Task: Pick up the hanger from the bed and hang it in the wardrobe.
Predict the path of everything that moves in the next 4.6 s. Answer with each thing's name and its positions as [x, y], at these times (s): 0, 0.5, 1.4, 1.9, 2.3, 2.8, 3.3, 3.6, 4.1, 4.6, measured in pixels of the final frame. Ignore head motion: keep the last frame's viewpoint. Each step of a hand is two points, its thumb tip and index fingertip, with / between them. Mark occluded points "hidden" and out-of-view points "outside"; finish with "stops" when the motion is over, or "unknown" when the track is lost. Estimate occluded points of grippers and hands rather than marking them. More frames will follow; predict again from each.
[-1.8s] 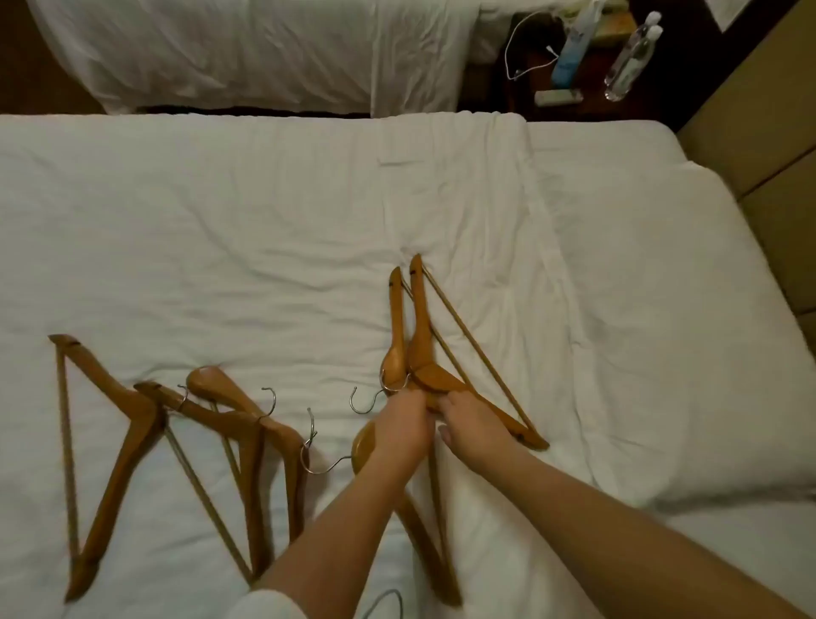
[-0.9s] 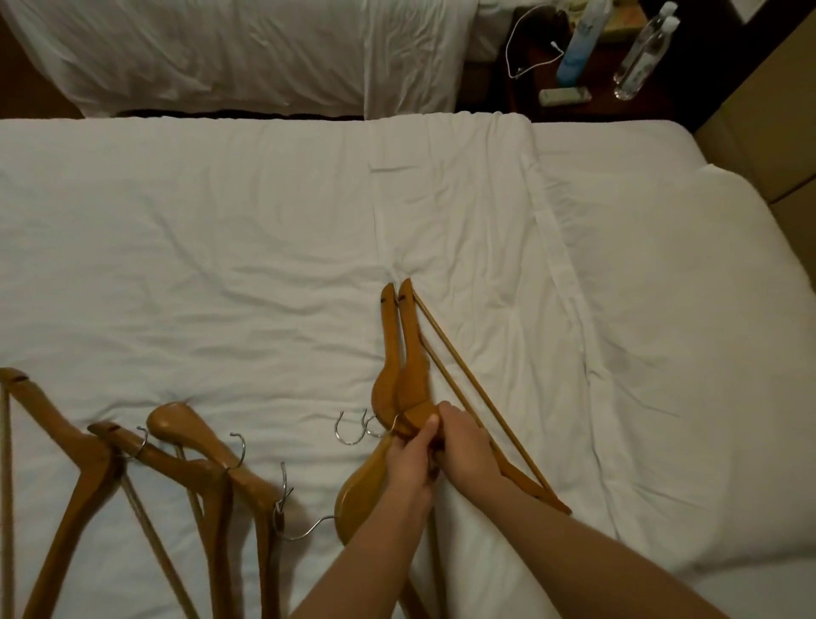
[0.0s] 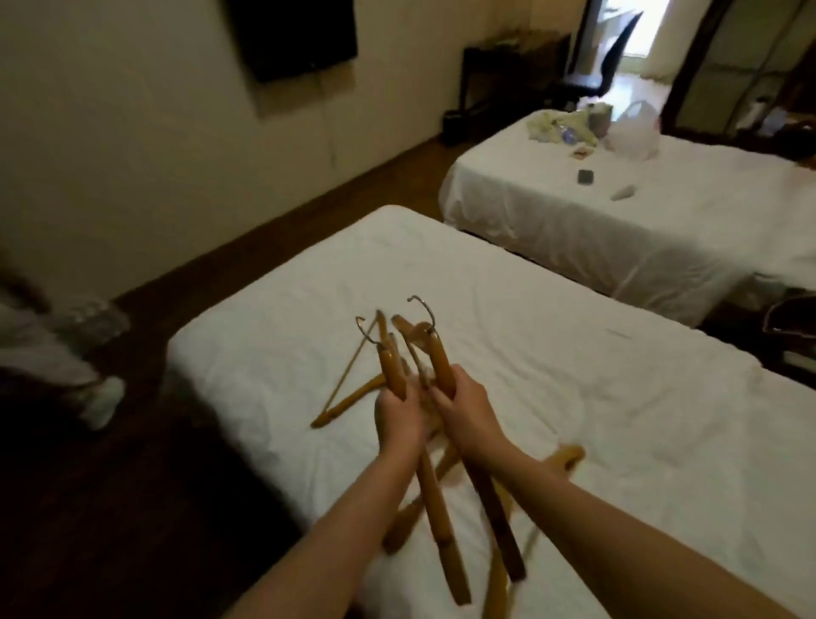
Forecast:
slim wooden hanger: [442, 370] outside hidden hidden hidden hidden hidden hidden hidden hidden
slim wooden hanger: [394, 374] outside hidden hidden hidden hidden hidden hidden hidden hidden
left hand: [411, 375]/[420, 388] outside unknown
right hand: [428, 384]/[427, 382] outside unknown

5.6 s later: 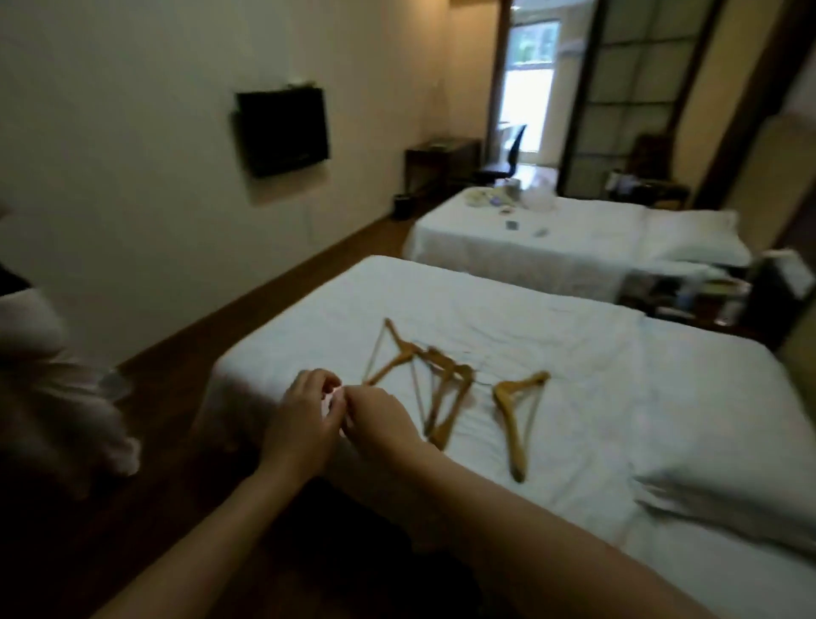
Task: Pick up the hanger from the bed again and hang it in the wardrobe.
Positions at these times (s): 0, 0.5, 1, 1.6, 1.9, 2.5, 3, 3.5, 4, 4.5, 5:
wide light wooden hanger: [505, 396] [505, 396] [505, 396] [500, 392] [501, 400] [532, 369] [535, 343] [434, 326] [244, 500] hidden hidden
wide brown wooden hanger: [464, 376] [464, 376] [464, 376] [464, 373] [465, 381] [461, 339] [472, 327] [401, 341] [196, 592] hidden hidden
left hand: [343, 387]/[342, 386] [503, 402]/[500, 407] [467, 376]/[465, 383] [464, 392]/[451, 385] [469, 391]/[465, 397] [474, 349]/[471, 348] [478, 338]/[475, 340] [413, 343]/[419, 352] [233, 572]/[239, 583] unknown
right hand: [333, 410]/[337, 414] [529, 404]/[529, 408] [499, 382]/[500, 390] [494, 404]/[512, 393] [492, 404]/[505, 406] [521, 366]/[522, 375] [523, 340]/[526, 348] [428, 331]/[431, 333] [247, 519]/[250, 514] unknown

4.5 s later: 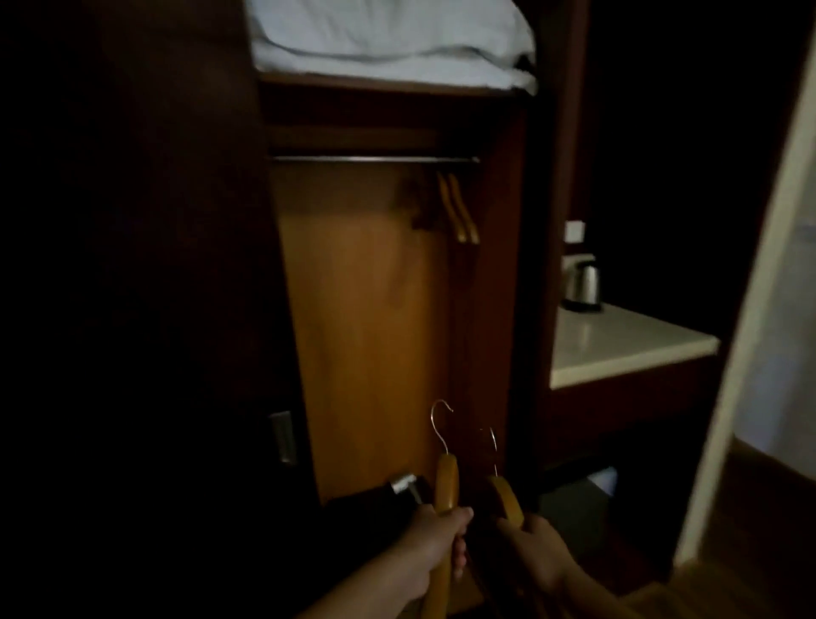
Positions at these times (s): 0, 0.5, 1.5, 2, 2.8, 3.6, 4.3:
wide light wooden hanger: [509, 505] [467, 275] [433, 182] [433, 194] [441, 191] [439, 199] [432, 213]
wide brown wooden hanger: [446, 488] [397, 281] [382, 187] [387, 188] [418, 188] [423, 199] [421, 210]
left hand: [469, 512]/[463, 529] [415, 295]/[415, 306] [395, 199]/[396, 204] [399, 197]/[399, 202] [427, 194]/[431, 200] [432, 191]/[438, 207] [432, 226]/[434, 232]
right hand: [491, 521]/[492, 536] [454, 265]/[450, 279] [426, 165]/[422, 174] [428, 183]/[432, 182] [444, 188]/[440, 189] [439, 209]/[438, 217] [435, 234]/[435, 237]

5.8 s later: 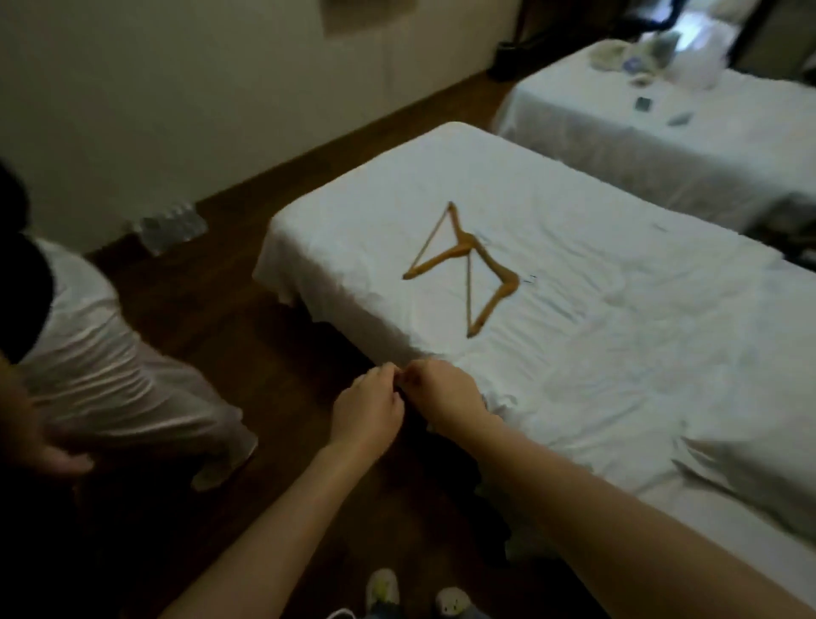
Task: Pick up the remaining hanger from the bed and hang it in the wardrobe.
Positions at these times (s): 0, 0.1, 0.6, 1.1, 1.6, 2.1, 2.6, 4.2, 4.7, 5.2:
slim wooden hanger: [507, 279] [507, 279] [507, 279] [507, 279] [507, 279] [507, 284] [501, 205] outside hidden hidden
slim wooden hanger: [463, 243] [463, 243] [463, 243] [463, 243] [463, 243] [461, 247] [464, 188] outside hidden hidden
left hand: [399, 383]/[400, 371] [434, 374]/[435, 373] [504, 329]/[503, 331] [475, 253]/[475, 256] [455, 255]/[456, 248] [460, 256]/[452, 253] [469, 195]/[470, 203] outside unknown
right hand: [403, 379]/[404, 384] [435, 375]/[434, 375] [507, 335]/[504, 336] [484, 266]/[479, 270] [485, 277]/[494, 275] [490, 288]/[508, 294] [489, 207]/[490, 209] outside unknown

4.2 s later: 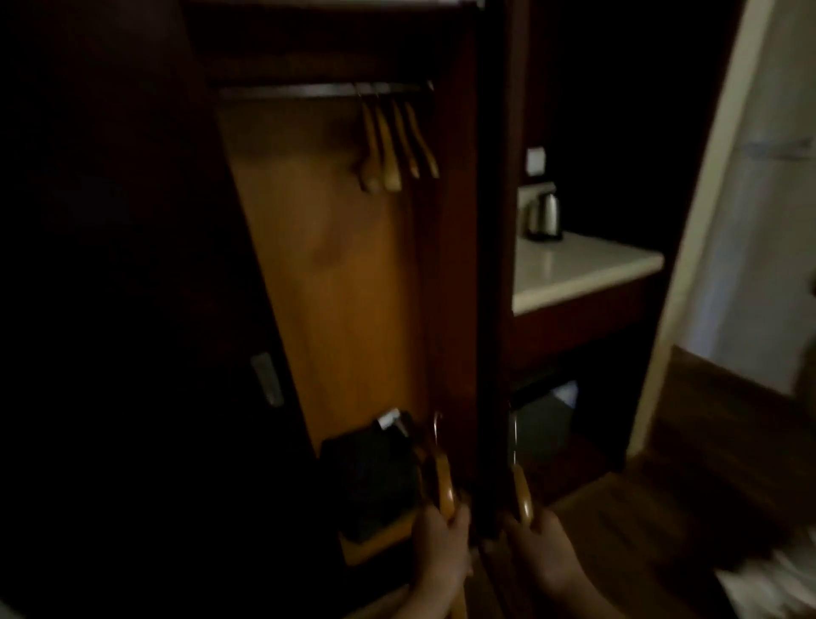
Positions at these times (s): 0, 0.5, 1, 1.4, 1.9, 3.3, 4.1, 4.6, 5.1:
wide light wooden hanger: [385, 138] [385, 138] [385, 138] [385, 138] [385, 138] [385, 138] [385, 138] [402, 114] [413, 114]
wide brown wooden hanger: [370, 135] [370, 135] [370, 135] [370, 135] [370, 135] [370, 135] [370, 135] [396, 106] [410, 106]
slim wooden hanger: [523, 498] [426, 257] [364, 152] [350, 112] [355, 124] [347, 140] [349, 147] [366, 141] [383, 139]
slim wooden hanger: [445, 489] [363, 225] [317, 164] [313, 145] [306, 138] [327, 133] [337, 143] [355, 136] [372, 135]
left hand: [459, 499]/[459, 507] [374, 238]/[376, 247] [331, 173]/[324, 182] [329, 155]/[323, 162] [319, 147]/[312, 155] [336, 131]/[333, 145] [351, 133]/[351, 149] [371, 132]/[369, 142] [389, 132]/[388, 143]
right hand: [493, 513]/[494, 517] [420, 256]/[423, 274] [360, 146]/[352, 154] [344, 95]/[337, 109] [348, 109]/[340, 121] [371, 140]/[367, 145] [418, 120]/[411, 136] [417, 123]/[407, 135] [420, 123]/[412, 131]

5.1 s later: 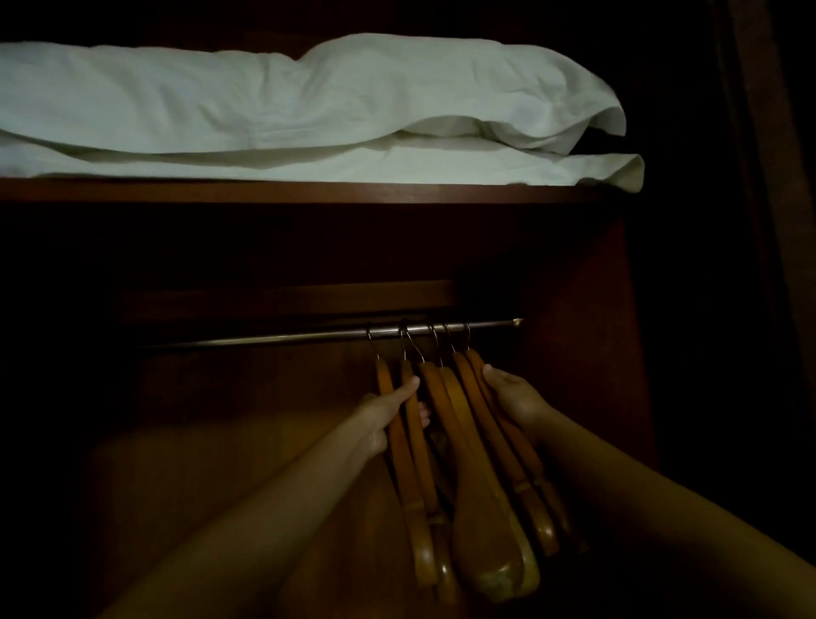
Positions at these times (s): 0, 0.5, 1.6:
slim wooden hanger: [386, 392] [407, 391] [404, 393]
left hand: [422, 385]/[422, 399] [438, 380]/[439, 396] [435, 385]/[431, 398]
right hand: [486, 368]/[469, 378] [501, 365]/[484, 379] [494, 380]/[484, 386]

